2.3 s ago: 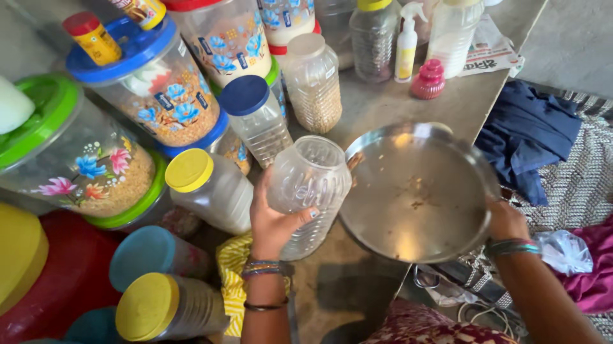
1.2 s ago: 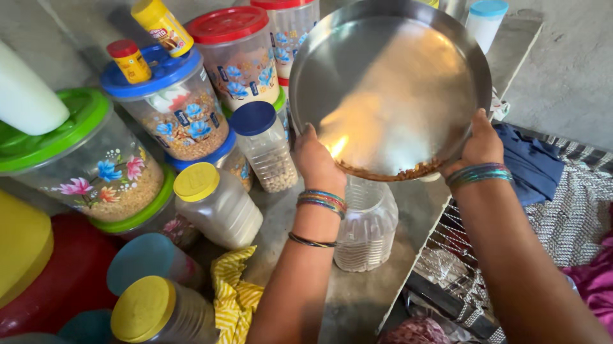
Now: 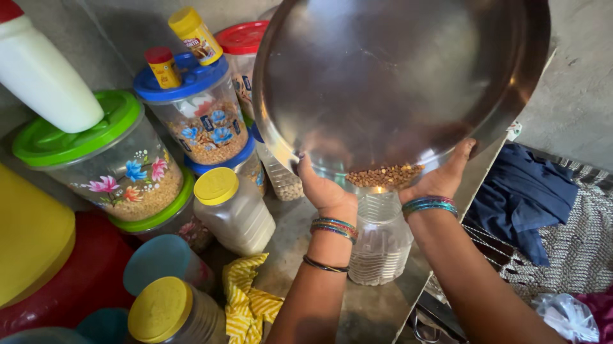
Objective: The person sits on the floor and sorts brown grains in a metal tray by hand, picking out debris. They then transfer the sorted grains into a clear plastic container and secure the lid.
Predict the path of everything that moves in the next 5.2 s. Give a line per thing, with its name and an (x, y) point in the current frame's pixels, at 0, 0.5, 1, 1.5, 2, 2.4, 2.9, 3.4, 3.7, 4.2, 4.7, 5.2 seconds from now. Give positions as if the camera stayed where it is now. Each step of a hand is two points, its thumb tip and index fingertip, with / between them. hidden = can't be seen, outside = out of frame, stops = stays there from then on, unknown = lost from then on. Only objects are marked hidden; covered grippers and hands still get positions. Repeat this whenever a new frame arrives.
round steel tray: (397, 81) (416, 79) (415, 78) (446, 164) (387, 234) (384, 240) stops
clear ribbed plastic jar: (379, 237) (379, 237) (379, 237) (373, 235) (363, 203) (371, 207) (389, 208) (392, 207) (391, 213) (393, 213) (400, 212) (400, 215)
cream jar lid: (442, 182) (442, 182) (442, 182) (442, 182) (442, 182) (436, 183) (433, 151) (421, 168) (417, 181) (417, 178) (429, 172) (445, 176)
left hand: (302, 157)/(308, 144) (301, 160)/(313, 139) (307, 155)/(320, 137) (370, 264)/(336, 197) (369, 228)/(312, 174) (380, 227)/(328, 183) (392, 235)/(355, 174) (413, 235)/(377, 177) (392, 242)/(373, 175) (406, 244)/(373, 181) (410, 243)/(375, 181) (402, 246)/(373, 181)
right hand: (474, 138)/(439, 121) (473, 145)/(443, 122) (464, 137)/(447, 129) (486, 200)/(483, 202) (432, 229)/(434, 230) (425, 200)/(429, 176) (435, 183)/(412, 148) (412, 184)/(410, 164) (414, 203)/(412, 170) (415, 180)/(426, 166) (412, 178)/(427, 146) (418, 206)/(415, 152)

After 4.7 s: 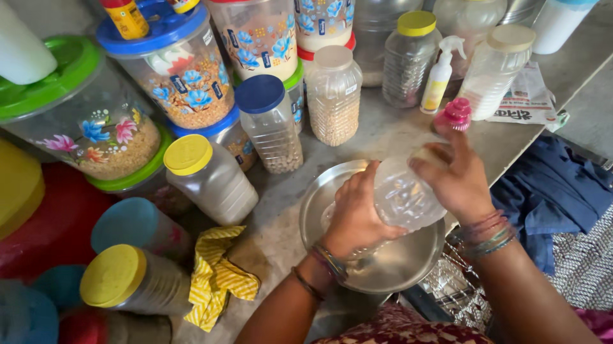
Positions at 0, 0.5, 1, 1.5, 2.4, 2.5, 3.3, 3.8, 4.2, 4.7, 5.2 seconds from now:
clear ribbed plastic jar: (397, 201) (398, 203) (391, 205) (276, 297) outside outside hidden hidden hidden hidden hidden
cream jar lid: (431, 162) (436, 171) (422, 171) (256, 251) outside outside hidden hidden hidden hidden hidden
labelled clear jar of pale grains: (333, 97) (333, 97) (333, 97) (333, 97) (333, 97) (333, 97) (333, 97) (333, 97) (333, 97) (337, 101) (366, 67)
off-white jar lid: (333, 56) (333, 56) (333, 56) (333, 56) (333, 56) (333, 56) (333, 56) (333, 56) (333, 56) (333, 58) (361, 25)
clear jar with dark blue lid: (271, 124) (271, 124) (271, 124) (271, 124) (271, 124) (271, 124) (271, 124) (269, 117) (266, 125) (267, 139) (267, 139)
yellow striped cloth: (219, 277) (219, 277) (219, 277) (219, 277) (220, 290) (218, 286) (240, 256) stops
left hand: (403, 235)/(375, 163) (394, 237)/(373, 163) (390, 235)/(359, 170) outside/(224, 247) (280, 276)/(249, 255) (263, 271)/(239, 261) (315, 176)/(273, 161) (302, 132)/(242, 128) (296, 143)/(245, 141) (349, 150)/(339, 134) (387, 145)/(326, 103)
right hand: (416, 165)/(440, 129) (416, 197)/(423, 135) (407, 179)/(429, 133) outside/(288, 226) (358, 288)/(356, 264) (370, 295)/(368, 283) (400, 199)/(398, 191) (346, 168)/(348, 136) (336, 128)/(349, 93) (321, 78)/(342, 42) (350, 64)/(372, 1)

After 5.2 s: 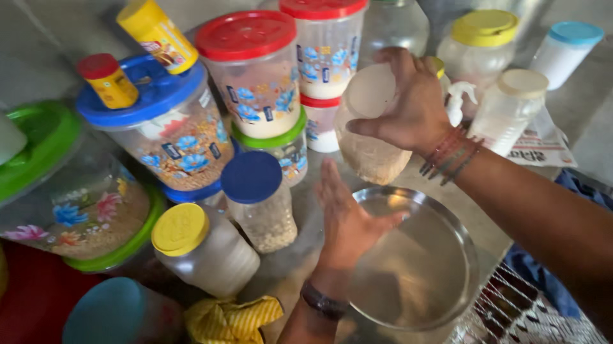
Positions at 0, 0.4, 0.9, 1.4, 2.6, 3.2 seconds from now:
labelled clear jar of pale grains: (376, 129) (354, 246) (343, 297) (405, 291) (332, 283) (328, 223)
off-white jar lid: (374, 89) (379, 207) (373, 257) (466, 167) (470, 218) (470, 218)
left hand: (400, 214)/(328, 163) (367, 296)/(303, 229) outside/(301, 246) (379, 327)/(388, 233) (349, 290)/(348, 239) (371, 243)/(385, 214)
right hand: (357, 126)/(385, 57) (355, 237)/(370, 174) (358, 288)/(348, 234) (464, 178)/(458, 154) (390, 250)/(375, 241) (398, 239)/(387, 234)

